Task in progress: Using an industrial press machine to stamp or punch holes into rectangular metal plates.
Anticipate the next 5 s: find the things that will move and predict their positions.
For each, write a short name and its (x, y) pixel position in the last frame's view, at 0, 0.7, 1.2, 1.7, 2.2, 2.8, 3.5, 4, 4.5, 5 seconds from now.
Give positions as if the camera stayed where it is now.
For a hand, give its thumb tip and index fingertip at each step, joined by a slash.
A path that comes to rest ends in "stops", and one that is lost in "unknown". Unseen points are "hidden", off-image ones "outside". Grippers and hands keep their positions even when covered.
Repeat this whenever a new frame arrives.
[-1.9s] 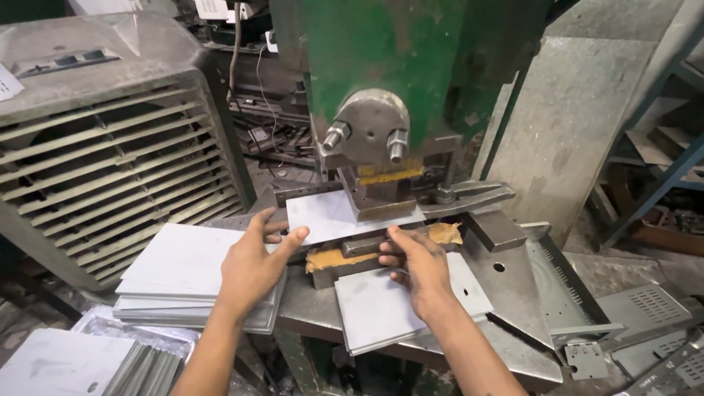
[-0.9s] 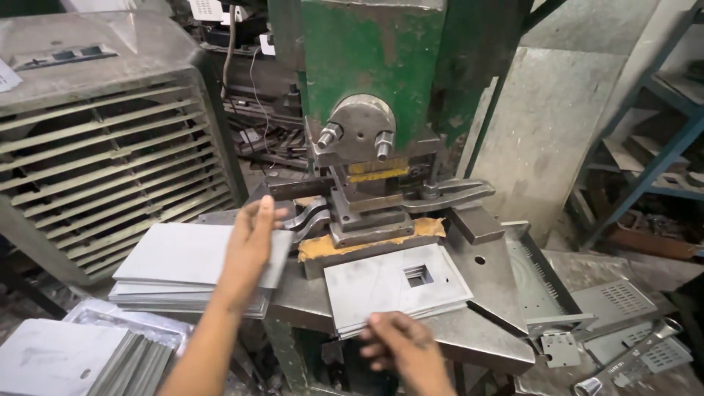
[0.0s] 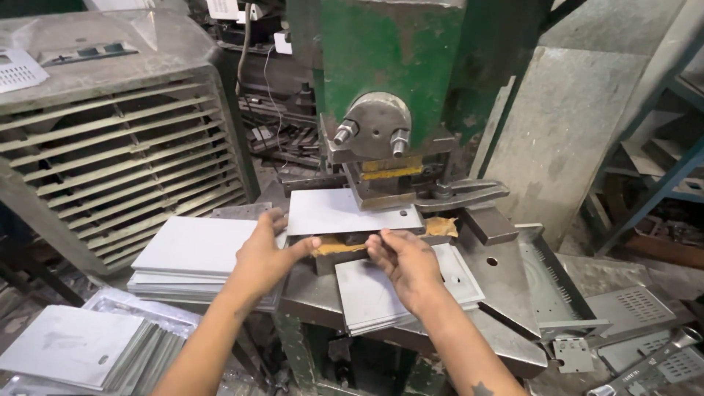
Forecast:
grey rectangular metal plate: (354, 212) (359, 208) (359, 205) (360, 205) (360, 202) (363, 223) (408, 284) stops
grey rectangular metal plate: (207, 246) (207, 246) (207, 246) (207, 246) (207, 246) (207, 246) (207, 246) (213, 250) (314, 268) (247, 245)
left hand: (317, 241)/(275, 213) (321, 235)/(278, 202) (319, 234)/(274, 205) (319, 233)/(275, 204) (322, 235)/(277, 201) (295, 214)/(282, 202) (286, 206)/(289, 211) (236, 201)/(220, 198) (277, 224)/(252, 210) (261, 224)/(237, 208)
right hand: (389, 231)/(385, 233) (394, 222)/(393, 228) (392, 221)/(392, 229) (393, 220)/(393, 229) (394, 219)/(393, 223) (388, 224)/(386, 229) (432, 296)/(426, 319) (356, 315)/(342, 331) (363, 278)/(352, 278) (295, 279)/(279, 279)

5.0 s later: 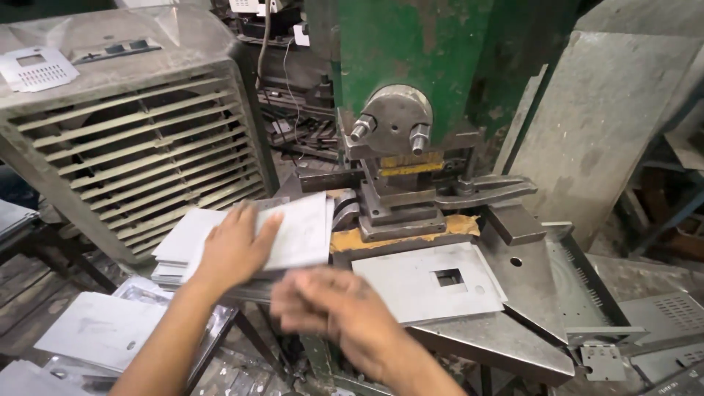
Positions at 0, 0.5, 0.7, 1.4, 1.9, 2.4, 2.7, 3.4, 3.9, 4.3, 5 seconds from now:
grey rectangular metal plate: (262, 240) (254, 254) (256, 255) (239, 255) stops
grey rectangular metal plate: hidden (326, 258) (331, 255) (388, 249) (386, 238) (381, 205) (376, 209) (373, 204) (372, 201) stops
left hand: (276, 219)/(253, 202) (325, 269)/(299, 244) (308, 248)/(283, 227) (266, 250)/(244, 224) (285, 264)/(269, 229) (331, 240)/(304, 211) (333, 251)/(306, 215) (326, 231)/(292, 201) (326, 229)/(291, 203) (325, 228)/(291, 202) (312, 207)/(285, 195)
right hand: (310, 276)/(294, 276) (353, 286)/(341, 288) (352, 270)/(346, 277) (467, 249)/(465, 249) (463, 246)/(460, 247) (424, 229)/(421, 231) (422, 225)/(421, 228) (413, 218)/(411, 226) (413, 217)/(411, 226) (412, 217)/(409, 226) (416, 209)/(413, 213)

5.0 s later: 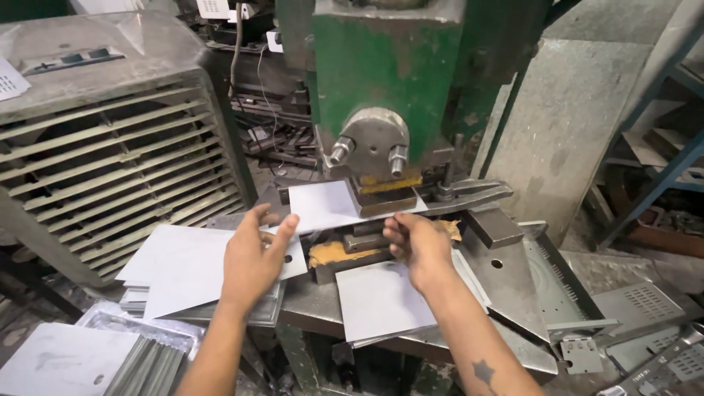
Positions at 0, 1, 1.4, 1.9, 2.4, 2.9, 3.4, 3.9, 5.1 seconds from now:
grey rectangular metal plate: (223, 273) (253, 287) (335, 260) (351, 217) (355, 213) (357, 211) (358, 212) (357, 210) (410, 292)
grey rectangular metal plate: (355, 206) (406, 302) (406, 302) (406, 302) (406, 302) (406, 302) (406, 302) (406, 302) hidden
grey rectangular metal plate: (148, 255) (148, 255) (148, 255) (148, 255) (148, 255) (148, 255) (148, 255) (148, 255) (199, 262)
left hand: (295, 219)/(266, 207) (281, 219)/(282, 220) (283, 232)/(249, 211) (310, 245)/(279, 219) (320, 241)/(273, 201) (319, 241)/(266, 207) (319, 240)/(266, 208) (321, 239)/(277, 207) (260, 209)/(272, 209)
right hand: (400, 214)/(397, 218) (343, 299)/(336, 303) (397, 274)/(389, 274) (400, 229)/(397, 230) (400, 223)/(403, 232) (399, 223)/(401, 232) (399, 223)/(402, 231) (400, 222)/(403, 231) (434, 315)/(433, 325)

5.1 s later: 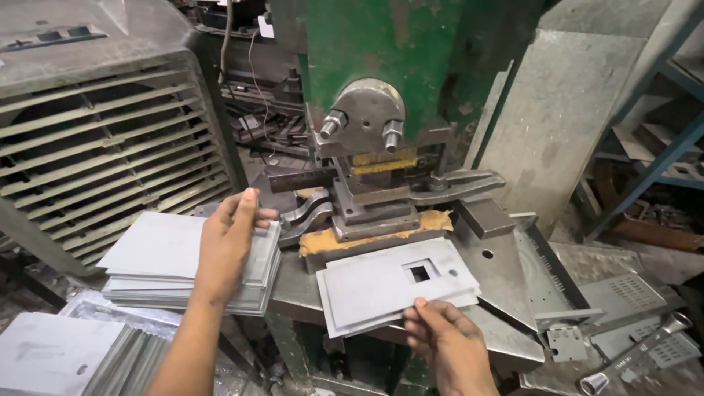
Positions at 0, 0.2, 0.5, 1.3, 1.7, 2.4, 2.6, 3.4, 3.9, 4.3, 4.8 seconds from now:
grey rectangular metal plate: (185, 247) (191, 254) (251, 272) (339, 202) (344, 201) (346, 198) (347, 197) (350, 198) (380, 234) (397, 284) (400, 288)
grey rectangular metal plate: hidden hidden (176, 251) (176, 251) (176, 251) (176, 251) (176, 251) (176, 251) (210, 240) (207, 247) (266, 286)
left hand: (250, 196)/(262, 197) (248, 193)/(266, 193) (272, 204)/(304, 206) (289, 233)/(263, 205) (295, 230)/(260, 200) (293, 227)/(258, 198) (294, 227)/(257, 198) (309, 231)/(257, 187) (277, 205)/(278, 206) (275, 206)/(280, 210) (276, 209)/(297, 217)
right hand: (423, 305)/(423, 315) (389, 315)/(386, 326) (321, 301)/(317, 307) (389, 220)/(388, 223) (395, 211)/(396, 221) (394, 210)/(396, 220) (394, 210)/(396, 220) (401, 209)/(397, 213) (443, 241)/(439, 240) (459, 293)/(455, 306) (344, 282)/(337, 288)

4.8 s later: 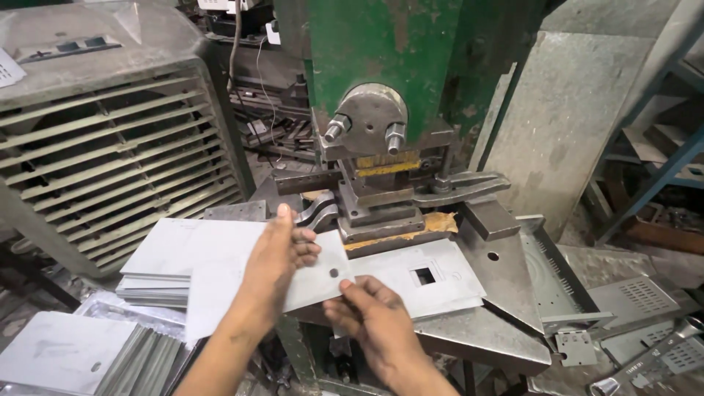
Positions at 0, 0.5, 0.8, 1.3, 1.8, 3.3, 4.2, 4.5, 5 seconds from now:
grey rectangular metal plate: (271, 282) (342, 245) (349, 213) (349, 203) (351, 203) (354, 201) (404, 286) stops
grey rectangular metal plate: (181, 247) (181, 247) (181, 247) (181, 247) (181, 247) (181, 247) (181, 247) (204, 251) (333, 242)
left hand: (282, 211)/(303, 219) (282, 224)/(244, 217) (293, 226)/(260, 211) (306, 228)/(274, 201) (307, 227)/(266, 204) (307, 225)/(271, 195) (253, 188)/(266, 193) (222, 188)/(221, 201) (287, 221)/(254, 200)
right hand: (348, 283)/(342, 289) (414, 248)/(412, 251) (411, 226)/(406, 225) (386, 214)/(387, 225) (389, 215)/(389, 223) (393, 211)/(391, 219) (429, 305)/(428, 321) (354, 300)/(344, 305) (388, 253)/(381, 256)

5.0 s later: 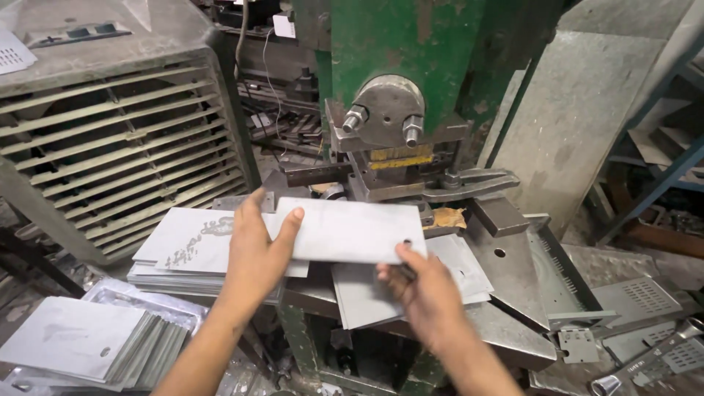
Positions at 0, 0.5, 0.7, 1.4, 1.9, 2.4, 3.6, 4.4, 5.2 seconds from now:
grey rectangular metal plate: (348, 232) (356, 194) (358, 193) (362, 192) (363, 192) (365, 189) (414, 280) stops
stained grey metal plate: (225, 242) (225, 242) (225, 242) (225, 242) (225, 242) (225, 242) (279, 262) (356, 204) (361, 197)
left hand: (297, 212)/(265, 190) (304, 223)/(279, 204) (308, 220)/(279, 201) (313, 219)/(275, 202) (312, 219)/(275, 202) (309, 209)/(269, 200) (308, 201)/(307, 210) (317, 226)/(280, 211) (323, 223)/(279, 192)
right hand: (396, 246)/(389, 249) (395, 210)/(395, 215) (395, 209)/(398, 216) (400, 207)/(401, 216) (399, 208)/(401, 216) (405, 205)/(402, 211) (376, 283)/(368, 292) (402, 215)/(399, 218) (407, 207)/(406, 218)

